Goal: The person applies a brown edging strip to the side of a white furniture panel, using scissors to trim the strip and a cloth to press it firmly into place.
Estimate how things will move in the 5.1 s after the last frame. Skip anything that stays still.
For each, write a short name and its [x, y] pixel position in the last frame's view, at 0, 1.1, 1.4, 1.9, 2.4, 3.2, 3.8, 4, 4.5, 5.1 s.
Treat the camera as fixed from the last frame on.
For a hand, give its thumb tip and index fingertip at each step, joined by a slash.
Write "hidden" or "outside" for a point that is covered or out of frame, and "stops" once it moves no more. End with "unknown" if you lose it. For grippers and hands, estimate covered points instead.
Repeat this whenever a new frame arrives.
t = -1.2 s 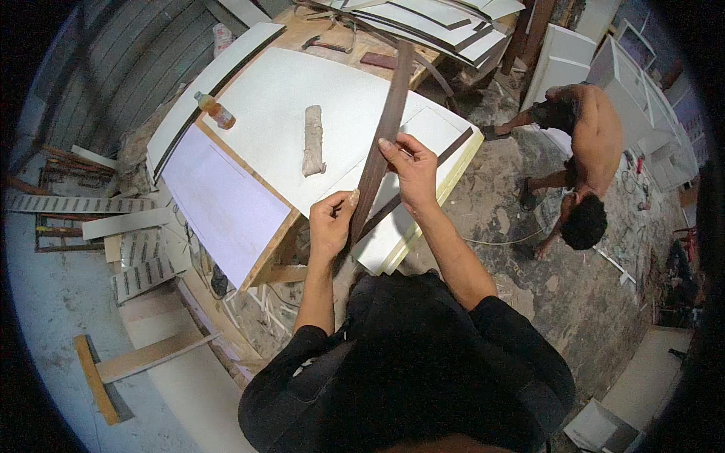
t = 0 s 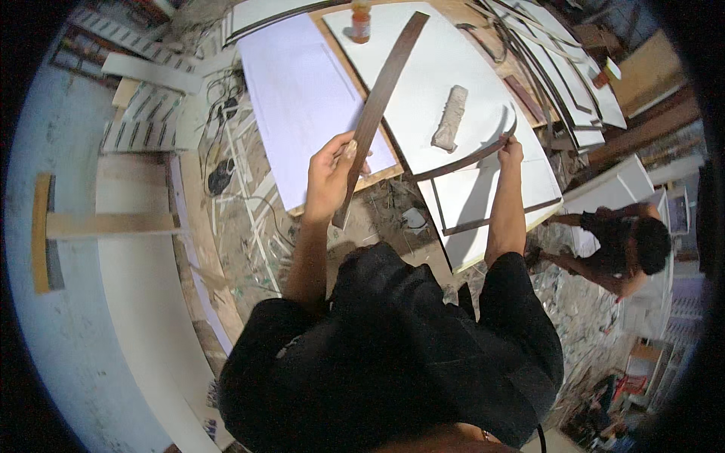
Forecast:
brown edging strip: [370, 116] [509, 193] [534, 237] [522, 272] [506, 252] [503, 244] [503, 242] [505, 239] [509, 232] [506, 233]
left hand: [354, 145]/[362, 133] [527, 209]/[513, 178] [555, 273]/[549, 251] [522, 272]/[519, 262] [431, 265]/[409, 264] [437, 267]/[428, 267] [445, 268]/[431, 273] [444, 268]/[429, 274] [437, 265]/[435, 267] [440, 264]/[434, 267]
right hand: [511, 134]/[506, 129] [513, 263]/[511, 272] [523, 303]/[528, 297] [555, 270]/[547, 262] [548, 226]/[551, 223] [550, 204]/[549, 207] stops

